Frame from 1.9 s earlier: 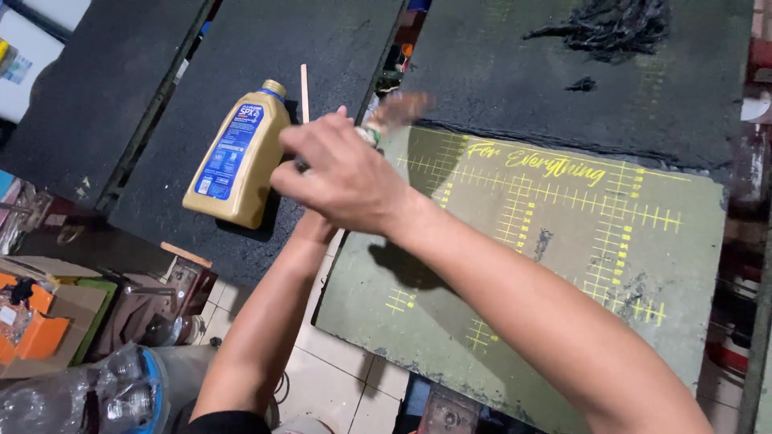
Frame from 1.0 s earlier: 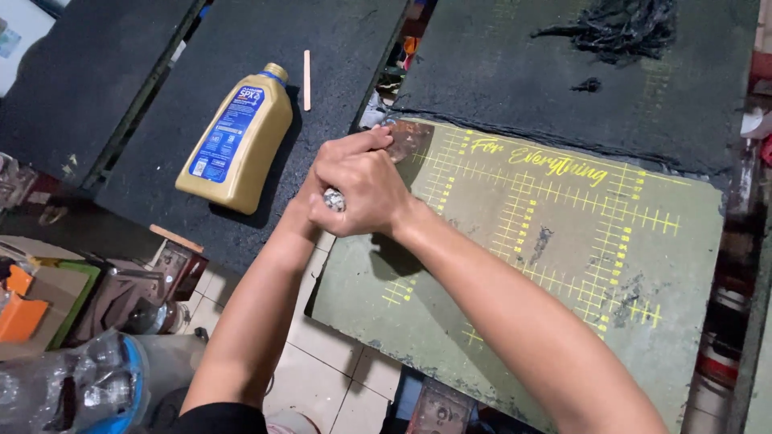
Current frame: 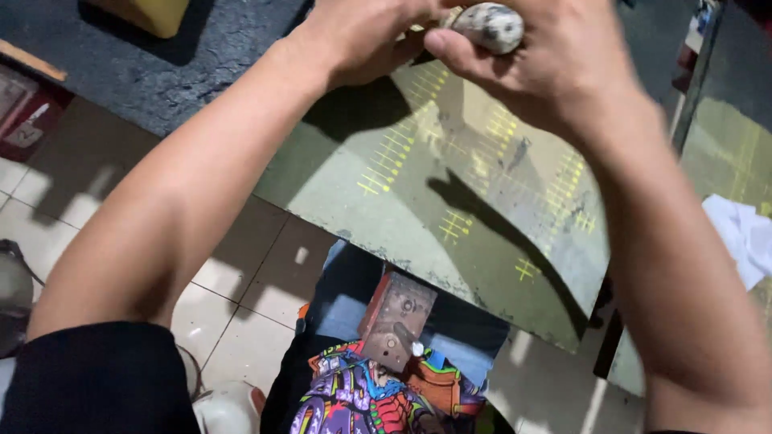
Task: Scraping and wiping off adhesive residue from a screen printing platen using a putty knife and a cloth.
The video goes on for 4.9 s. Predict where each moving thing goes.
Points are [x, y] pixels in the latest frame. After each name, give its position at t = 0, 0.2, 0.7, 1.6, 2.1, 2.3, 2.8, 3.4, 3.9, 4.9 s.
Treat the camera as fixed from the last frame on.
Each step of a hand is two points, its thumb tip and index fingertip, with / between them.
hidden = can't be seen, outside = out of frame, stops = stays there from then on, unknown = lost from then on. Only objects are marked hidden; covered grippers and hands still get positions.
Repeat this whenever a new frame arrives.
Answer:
rusty putty knife: [473, 24] [573, 87] [658, 180] [666, 120] [709, 133] [690, 139] [687, 113] [696, 134] [640, 113] [625, 109]
left hand: [444, 52]/[440, 43] [486, 63]/[522, 24] [523, 94]/[538, 46] [522, 103]/[529, 72] [523, 93]/[524, 65] [522, 94]/[523, 69] [520, 100]/[522, 69] [519, 92]/[523, 69] stops
right hand: [440, 41]/[471, 21] [559, 110]/[577, 72] [675, 238]/[669, 189] [680, 133]/[692, 156] [735, 154]/[729, 142] [723, 151]/[710, 170] [688, 138]/[696, 172] [747, 150]/[704, 155] [675, 143]/[666, 156] [648, 133]/[653, 146]

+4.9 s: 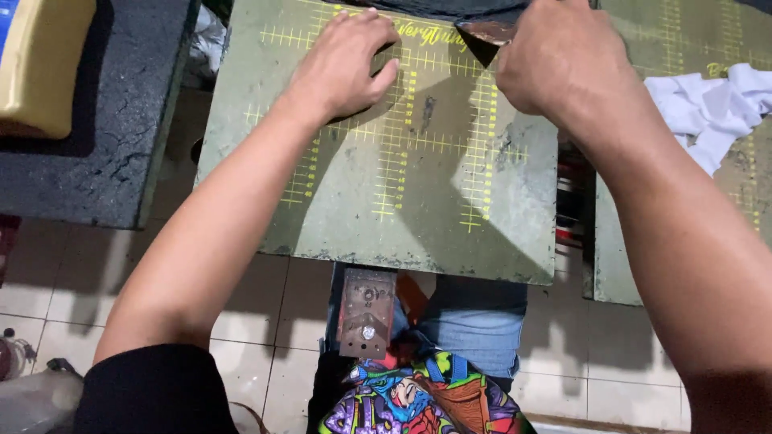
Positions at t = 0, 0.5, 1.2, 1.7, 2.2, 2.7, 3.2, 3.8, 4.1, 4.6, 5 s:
rusty putty knife: [497, 34] [460, 30] [492, 42] [445, 22] [467, 23] [425, 23] [442, 33] [427, 49] [423, 27] [425, 15] [425, 20]
left hand: [396, 61]/[398, 30] [389, 57]/[400, 33] [391, 55]/[401, 31] [389, 58]/[395, 42] [392, 56]/[403, 30] outside/[345, 0] [365, 7]/[382, 38] [423, 99]/[446, 63] [417, 82]/[437, 51] [424, 59]/[444, 42] [423, 74]/[443, 53]
right hand: [524, 48]/[540, 58] [488, 42]/[505, 49] [506, 45]/[539, 77] [486, 42]/[493, 61] [488, 43]/[509, 53] [464, 39]/[469, 45] [469, 85]/[455, 38] [422, 110]/[433, 96] [408, 83]/[420, 72] [415, 75]/[424, 55] [418, 80]/[426, 55]

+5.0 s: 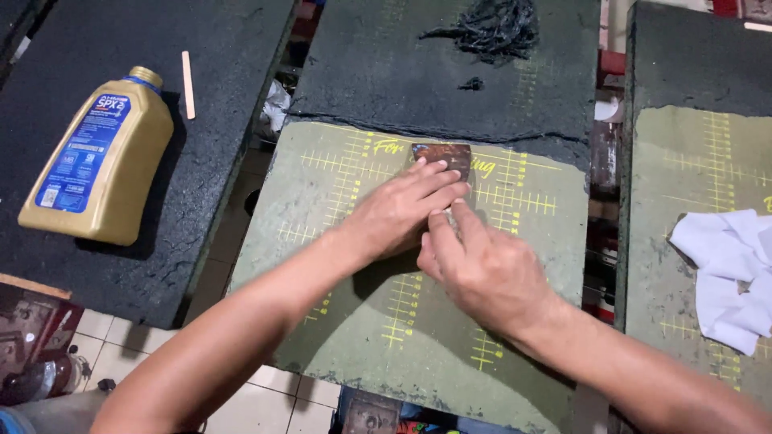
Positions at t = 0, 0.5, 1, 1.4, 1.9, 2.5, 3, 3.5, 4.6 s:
rusty putty knife: [443, 171] [441, 163] [422, 169] [418, 164] [395, 171] [396, 155] [372, 155] [367, 154] [337, 145]
left hand: [442, 208]/[462, 191] [435, 193]/[458, 182] [424, 203]/[442, 184] [418, 195]/[437, 178] [398, 203]/[418, 187] [392, 187]/[415, 173] [361, 183]/[385, 171] [363, 188]/[385, 172] [328, 180]/[348, 156]
right hand: [430, 235]/[438, 215] [424, 218]/[431, 202] [404, 228]/[414, 211] [391, 223]/[402, 207] [373, 233]/[385, 222] [369, 222]/[380, 203] [336, 197]/[351, 200] [330, 214]/[342, 200] [303, 212]/[306, 194]

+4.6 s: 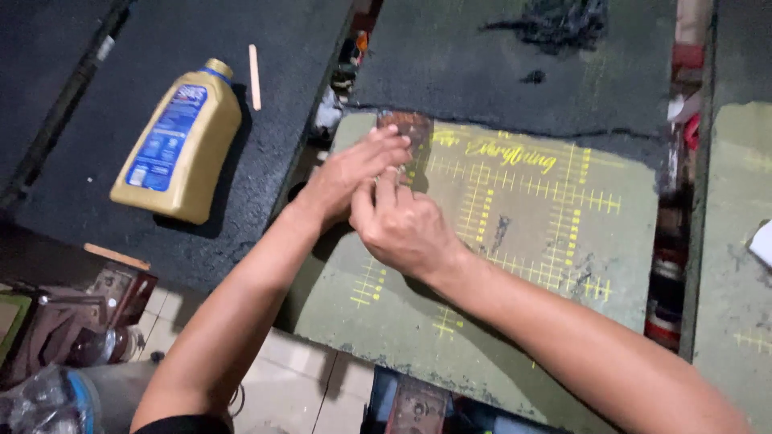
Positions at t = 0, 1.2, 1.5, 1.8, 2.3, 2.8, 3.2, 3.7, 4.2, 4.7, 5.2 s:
rusty putty knife: [402, 140] [372, 146] [364, 136] [370, 134] [370, 138] [353, 144] [354, 140] [356, 141] [386, 144] [384, 146] [423, 160]
left hand: [388, 174]/[409, 151] [359, 185]/[372, 164] [353, 160]/[370, 152] [358, 162]/[371, 151] [358, 167]/[373, 151] [344, 173]/[359, 156] [341, 167]/[358, 152] [341, 159]/[358, 139] [374, 174]/[388, 155] [366, 157]/[389, 140] [398, 178]/[422, 163]
right hand: [368, 202]/[371, 185] [328, 197]/[337, 185] [322, 168]/[334, 159] [320, 168]/[334, 170] [332, 192]/[334, 178] [309, 186]/[322, 182] [305, 175]/[319, 177] [314, 190]/[320, 176] [339, 179]/[349, 162] [330, 189]/[340, 183] [374, 204]/[387, 201]

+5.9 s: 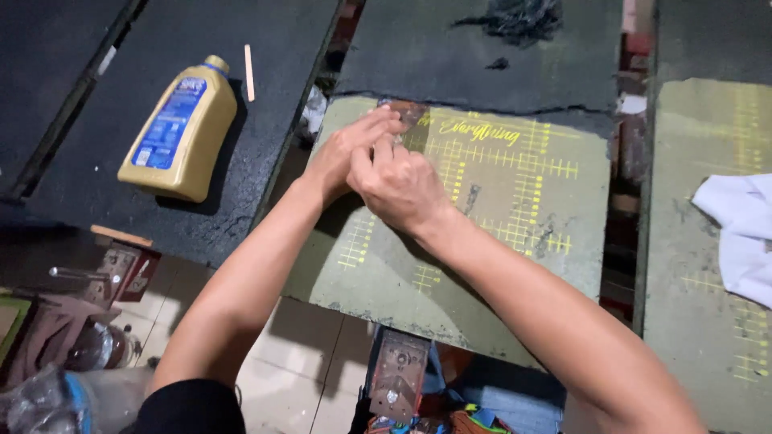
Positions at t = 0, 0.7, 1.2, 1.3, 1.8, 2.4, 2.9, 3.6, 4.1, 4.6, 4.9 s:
rusty putty knife: [399, 123] [432, 120] [432, 126] [443, 120] [463, 133] [480, 132] [480, 128] [519, 134] [527, 127] [512, 131] [515, 138]
left hand: [383, 148]/[405, 132] [404, 142]/[427, 123] [417, 152]/[434, 131] [421, 146]/[444, 127] [435, 151]/[463, 142] [454, 155]/[480, 142] [463, 153]/[486, 134] [492, 158]/[519, 137] [494, 156]/[510, 136] [498, 154]/[520, 134] [499, 154]/[520, 137]
right hand: [357, 162]/[372, 163] [383, 140]/[395, 142] [396, 170]/[403, 163] [405, 169]/[412, 164] [424, 167]/[435, 172] [442, 170]/[452, 176] [444, 159]/[459, 169] [487, 155]/[501, 160] [484, 148]/[498, 148] [482, 158]/[497, 167] [488, 180]/[500, 184]

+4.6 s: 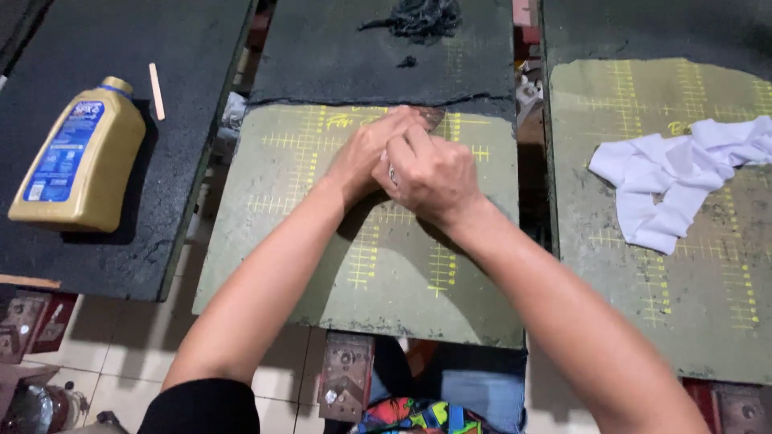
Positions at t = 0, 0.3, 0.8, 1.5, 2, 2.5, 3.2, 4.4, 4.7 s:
rusty putty knife: [417, 121] [422, 128] [470, 129] [433, 163] [439, 163] [443, 158] [467, 147] [491, 154] [475, 159]
left hand: [413, 145]/[429, 123] [415, 145]/[430, 126] [428, 152]/[418, 81] [353, 192]/[347, 157] [334, 136]/[330, 99] [361, 113]/[364, 90] [362, 89]/[366, 78] [418, 106]/[425, 74] [438, 162]/[457, 135]
right hand: [388, 149]/[405, 156] [399, 169]/[411, 172] [490, 150]/[489, 138] [438, 232]/[434, 211] [441, 229]/[436, 209] [442, 227]/[442, 199] [473, 189]/[479, 158] [516, 175]/[512, 166] [475, 179]/[485, 171]

